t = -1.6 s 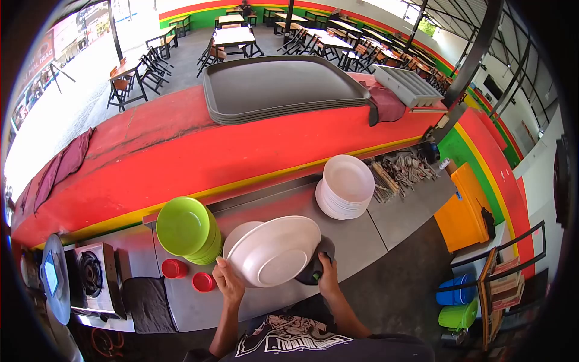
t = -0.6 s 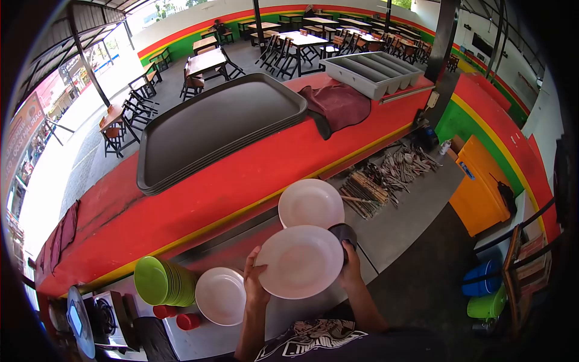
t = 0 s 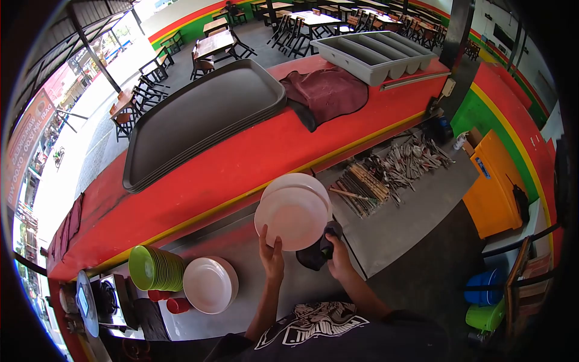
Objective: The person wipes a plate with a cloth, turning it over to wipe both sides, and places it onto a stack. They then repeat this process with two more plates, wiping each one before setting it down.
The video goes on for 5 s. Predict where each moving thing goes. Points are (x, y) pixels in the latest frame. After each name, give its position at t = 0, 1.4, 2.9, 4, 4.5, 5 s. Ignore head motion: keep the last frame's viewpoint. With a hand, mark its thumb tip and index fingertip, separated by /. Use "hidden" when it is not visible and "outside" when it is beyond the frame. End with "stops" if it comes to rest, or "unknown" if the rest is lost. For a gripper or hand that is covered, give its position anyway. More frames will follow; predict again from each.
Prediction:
white plate: (291, 218) (294, 204) stops
white plate: (207, 285) (211, 284) (202, 287) (316, 286) (256, 305) (252, 296)
dark gray and green cloth: (317, 251) (229, 294) (226, 287) (280, 274) (275, 283) (241, 326)
left hand: (279, 237)/(268, 224) (201, 302)/(186, 294) (168, 299)/(183, 292) (261, 305)/(267, 298) (229, 330)/(240, 330) (208, 325)/(214, 314)
right hand: (328, 234)/(324, 232) (220, 294)/(227, 288) (219, 288)/(229, 279) (264, 309)/(265, 280) (284, 318)/(264, 296) (258, 356)/(236, 337)

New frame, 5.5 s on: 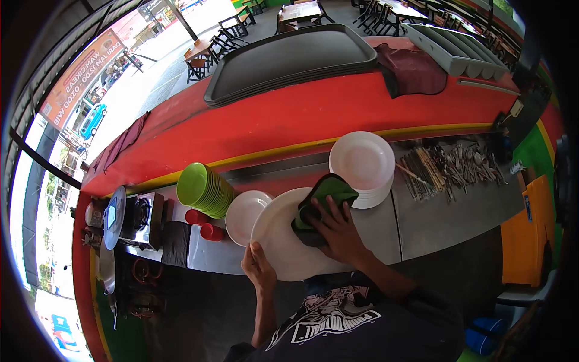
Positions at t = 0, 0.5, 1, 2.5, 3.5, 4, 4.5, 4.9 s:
white plate: (294, 234) (320, 229) (352, 255) (316, 309) (295, 315) (302, 346) (301, 318) (306, 319)
dark gray and green cloth: (323, 205) (323, 251) (372, 217) (335, 276) (335, 317) (313, 323) (338, 323) (340, 327)
left hand: (253, 241)/(261, 251) (268, 237)/(281, 233) (318, 238)/(312, 254) (298, 284)/(299, 281) (268, 301)/(273, 301) (294, 327)/(296, 320) (269, 310)/(277, 300) (276, 307)/(281, 298)
right hand: (319, 246)/(306, 216) (331, 293)/(311, 271) (369, 242)/(375, 208) (320, 302)/(338, 266) (327, 317)/(343, 304) (308, 334)/(315, 317) (329, 323)/(352, 315) (333, 328)/(352, 316)

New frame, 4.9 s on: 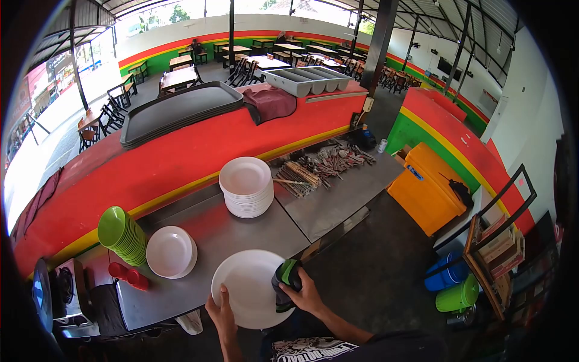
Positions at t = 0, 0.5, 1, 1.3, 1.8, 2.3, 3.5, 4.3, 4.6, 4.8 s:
white plate: (253, 289) (278, 316) (244, 278) (233, 278) (266, 300) (271, 282) (218, 277) (238, 298) (219, 292) (206, 296)
dark gray and green cloth: (286, 281) (280, 288) (279, 282) (277, 295) (299, 258) (310, 249) (264, 286) (226, 289) (217, 312) (224, 321)
left hand: (223, 287)/(223, 283) (257, 297)/(254, 296) (213, 287)/(214, 281) (205, 295)/(205, 288) (232, 293)/(237, 288) (220, 298)/(238, 291) (189, 300)/(210, 309) (209, 297)/(226, 308) (187, 310)/(212, 306) (174, 322)/(198, 314)
right hand: (281, 285)/(289, 267) (284, 298)/(280, 278) (275, 283)/(280, 271) (274, 297)/(272, 292) (303, 271)/(290, 254) (308, 252)/(298, 251) (259, 296)/(261, 280) (228, 297)/(222, 277) (224, 329)/(213, 310) (228, 337)/(217, 319)

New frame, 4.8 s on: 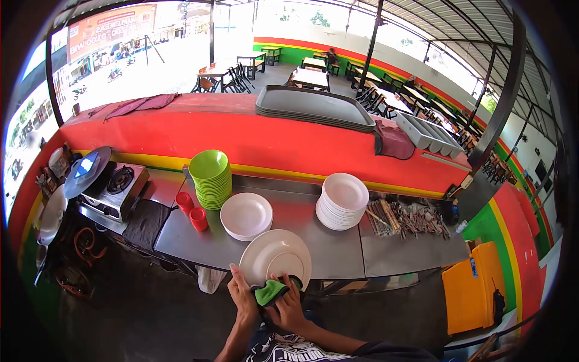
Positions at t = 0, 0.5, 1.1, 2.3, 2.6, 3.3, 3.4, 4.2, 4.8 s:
white plate: (275, 263) (272, 280) (279, 264) (344, 232) (343, 214) (341, 200) (342, 197) (347, 189) (347, 189)
dark gray and green cloth: (273, 291) (300, 267) (325, 252) (384, 218) (377, 217) (369, 216) (369, 217) (340, 229) (288, 227)
left hand: (231, 267)/(255, 273) (233, 273)/(244, 293) (240, 263)/(260, 269) (347, 224)/(337, 217) (353, 209)/(342, 205) (356, 209)/(344, 207) (357, 211)/(345, 208) (313, 232)/(308, 231) (241, 227)/(229, 228)
right hand: (265, 306)/(269, 286) (302, 271)/(304, 254) (331, 250)/(327, 241) (389, 214)/(382, 209) (383, 216)/(378, 209) (374, 214)/(370, 209) (374, 214)/(369, 210) (348, 218)/(336, 221) (291, 217)/(287, 218)

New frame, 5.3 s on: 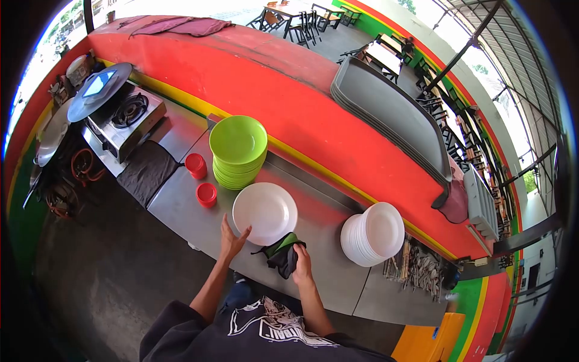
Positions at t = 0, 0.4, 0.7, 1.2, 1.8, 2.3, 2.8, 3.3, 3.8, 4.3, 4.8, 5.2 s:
white plate: (265, 214) (265, 214) (265, 216) (283, 223) (357, 275) (395, 285) (405, 282) (405, 293) (394, 287) (384, 301) (378, 294) (377, 273)
dark gray and green cloth: (283, 254) (282, 255) (281, 256) (286, 264) (370, 271) (412, 287) (408, 300) (419, 287) (393, 300) (406, 286) (392, 274) (365, 290)
left hand: (249, 228)/(223, 214) (248, 230)/(232, 209) (244, 233)/(230, 210) (255, 227)/(257, 221) (353, 266)/(350, 262) (405, 279)/(399, 273) (415, 278)/(409, 271) (416, 289)/(408, 283) (402, 284)/(396, 275) (389, 295)/(380, 293) (376, 293)/(365, 292) (370, 277)/(361, 268)
right hand: (296, 245)/(293, 241) (295, 244)/(292, 242) (294, 245)/(289, 243) (303, 252)/(297, 252) (356, 279)/(369, 266) (400, 299)/(409, 286) (395, 318)/(406, 302) (408, 297)/(418, 284) (381, 317)/(391, 302) (397, 294)/(404, 281) (385, 282)/(391, 271) (358, 309)/(364, 296)

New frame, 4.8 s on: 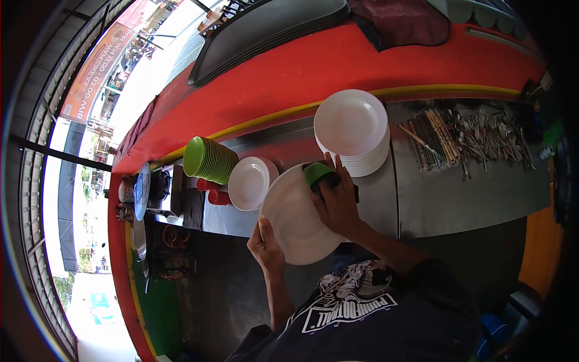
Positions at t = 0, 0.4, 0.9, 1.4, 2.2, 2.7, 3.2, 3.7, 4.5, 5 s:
white plate: (300, 215) (276, 192) (297, 182) (275, 195) (225, 188) (234, 190) (233, 201) (227, 194) (226, 205) (242, 207)
dark gray and green cloth: (324, 179) (301, 214) (287, 214) (270, 154) (244, 164) (261, 175) (251, 174) (254, 182) (253, 190) (290, 186)
left hand: (261, 218)/(274, 218) (228, 205)/(244, 197) (254, 195)/(270, 190) (239, 191)/(252, 195) (201, 181)/(214, 185) (215, 180)/(224, 183) (221, 189)/(225, 188) (208, 190)/(214, 189) (214, 192)/(223, 191) (204, 210)/(224, 198)
right hand: (313, 196)/(317, 177) (300, 240)/(298, 222) (284, 238)/(278, 213) (262, 171)/(266, 150) (237, 169)/(245, 150) (254, 178)/(262, 162) (244, 181)/(253, 160) (249, 183)/(258, 168) (249, 187)/(259, 159) (294, 187)/(294, 177)

